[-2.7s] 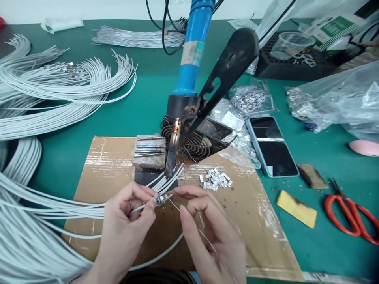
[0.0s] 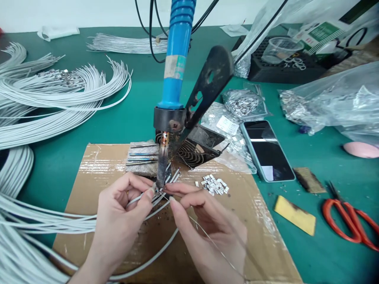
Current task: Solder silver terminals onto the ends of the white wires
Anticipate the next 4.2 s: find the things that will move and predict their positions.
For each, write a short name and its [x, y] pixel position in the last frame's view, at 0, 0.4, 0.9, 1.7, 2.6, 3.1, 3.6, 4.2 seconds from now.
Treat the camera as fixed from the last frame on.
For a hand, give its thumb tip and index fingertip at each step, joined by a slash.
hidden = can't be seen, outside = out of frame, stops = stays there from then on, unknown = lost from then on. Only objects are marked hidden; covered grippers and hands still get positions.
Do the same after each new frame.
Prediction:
left hand: [153, 187]/[150, 195] [156, 187]/[152, 195] [156, 189]/[152, 195] [155, 190]/[153, 198] [156, 194]/[154, 199] [157, 195]/[155, 199] [153, 191]/[155, 199] [154, 195]/[154, 202]
right hand: [174, 198]/[176, 217] [174, 198]/[176, 214] [173, 198]/[175, 214] [172, 200]/[173, 213] [170, 198]/[169, 207] [171, 199]/[168, 211] [171, 196]/[168, 206] [172, 200]/[173, 211]

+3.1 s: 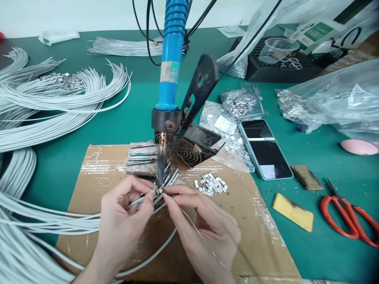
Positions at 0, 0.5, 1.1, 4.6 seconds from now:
left hand: [156, 193]/[155, 197] [153, 190]/[154, 197] [154, 194]/[154, 200] [131, 261]/[134, 269]
right hand: [170, 197]/[168, 208] [170, 194]/[167, 204] [172, 198]/[172, 209] [158, 267]/[159, 257]

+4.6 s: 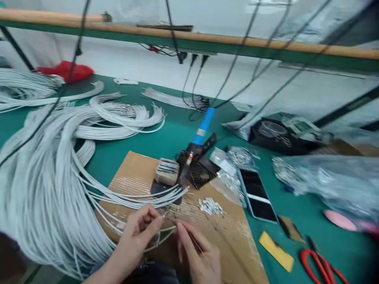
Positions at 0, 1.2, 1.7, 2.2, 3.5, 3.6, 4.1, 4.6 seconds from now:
thin silver solder wire: hidden [199, 245] [207, 249] hidden [229, 260] [232, 259] [208, 236] [201, 236]
white wire: hidden [152, 239] [151, 237] [156, 229] [156, 212] [157, 211] [158, 215] [160, 223]
left hand: [166, 213]/[159, 228] [171, 238]/[162, 250] [168, 231]/[162, 247] [172, 220]/[166, 227] [171, 207]/[167, 211] [172, 208]/[167, 211] [173, 210]/[169, 214] [172, 213]/[170, 216]
right hand: [173, 235]/[171, 235] [171, 237]/[169, 248] [174, 236]/[172, 248] [169, 233]/[168, 229] [207, 220]/[206, 221] [206, 219]/[205, 221] [179, 212]/[177, 209] [178, 211]/[169, 217]

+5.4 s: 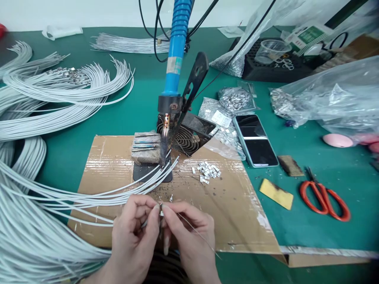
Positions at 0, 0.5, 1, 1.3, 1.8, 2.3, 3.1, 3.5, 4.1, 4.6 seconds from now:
thin silver solder wire: [197, 231] [222, 216] [209, 224] [199, 227] [193, 233] [215, 221] [201, 221] [201, 221] [191, 205] [194, 203]
white wire: [143, 224] [137, 222] [137, 218] [137, 219] [141, 221] [137, 215] [140, 214] [140, 212] [139, 196] [142, 185]
small silver terminal: [162, 211] [190, 206] [173, 204] [161, 204] [161, 206] [184, 201] [162, 203] [162, 202] [161, 187] [162, 174]
left hand: [160, 203]/[155, 211] [158, 204]/[151, 216] [162, 204]/[150, 210] [161, 205]/[152, 210] [166, 202]/[155, 211] [161, 203]/[151, 208] [164, 207]/[156, 211] [163, 205]/[158, 209] [159, 191]/[153, 193] [157, 179]/[155, 180]
right hand: [161, 206]/[156, 213] [186, 200]/[184, 202] [173, 201]/[172, 211] [163, 206]/[158, 203] [162, 207]/[157, 215] [185, 196]/[182, 197] [164, 199]/[161, 197] [164, 201]/[160, 199] [183, 187]/[182, 205] [176, 183]/[179, 195]

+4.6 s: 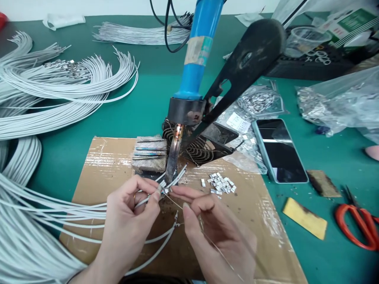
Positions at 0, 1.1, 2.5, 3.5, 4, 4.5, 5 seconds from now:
thin silver solder wire: [206, 235] [213, 231] [211, 229] [213, 232] stops
white wire: [142, 203] [145, 194] [143, 195] [144, 197] stops
left hand: [161, 195]/[158, 198] [166, 188]/[160, 191] stops
right hand: [183, 203]/[187, 221] [188, 195]/[193, 213] [186, 195]/[190, 213] [185, 196]/[189, 213] [185, 195]/[189, 213] [184, 195]/[188, 212] [183, 195]/[186, 211]

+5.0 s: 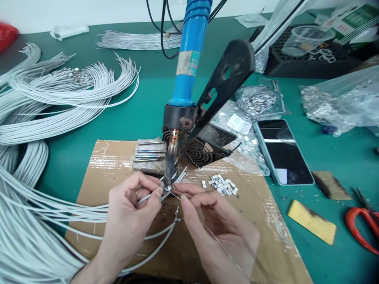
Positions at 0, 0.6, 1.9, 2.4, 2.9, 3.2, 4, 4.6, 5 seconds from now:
thin silver solder wire: [213, 235] [213, 235] [213, 239] hidden hidden hidden hidden [266, 264] [266, 254]
white wire: [143, 200] [142, 202] [146, 208] [142, 256] outside outside stops
white wire: hidden hidden hidden hidden hidden hidden outside [145, 251] [138, 226]
small silver terminal: [168, 189] [169, 189] [170, 193] [171, 222] [179, 264] outside stops
left hand: [166, 191]/[160, 195] [167, 193]/[162, 196] [164, 195]/[161, 199] [163, 218]/[161, 227] [147, 260]/[150, 254] [134, 230]/[136, 220] [131, 279]/outside [176, 239]/[167, 240] [162, 215]/[162, 215]
right hand: [183, 196]/[186, 213] [183, 196]/[185, 211] [181, 198]/[183, 217] [278, 214]/[234, 191] [272, 223]/[228, 214] [260, 218]/[221, 215] [172, 215]/[159, 216] [220, 196]/[217, 197] [218, 195]/[219, 198]

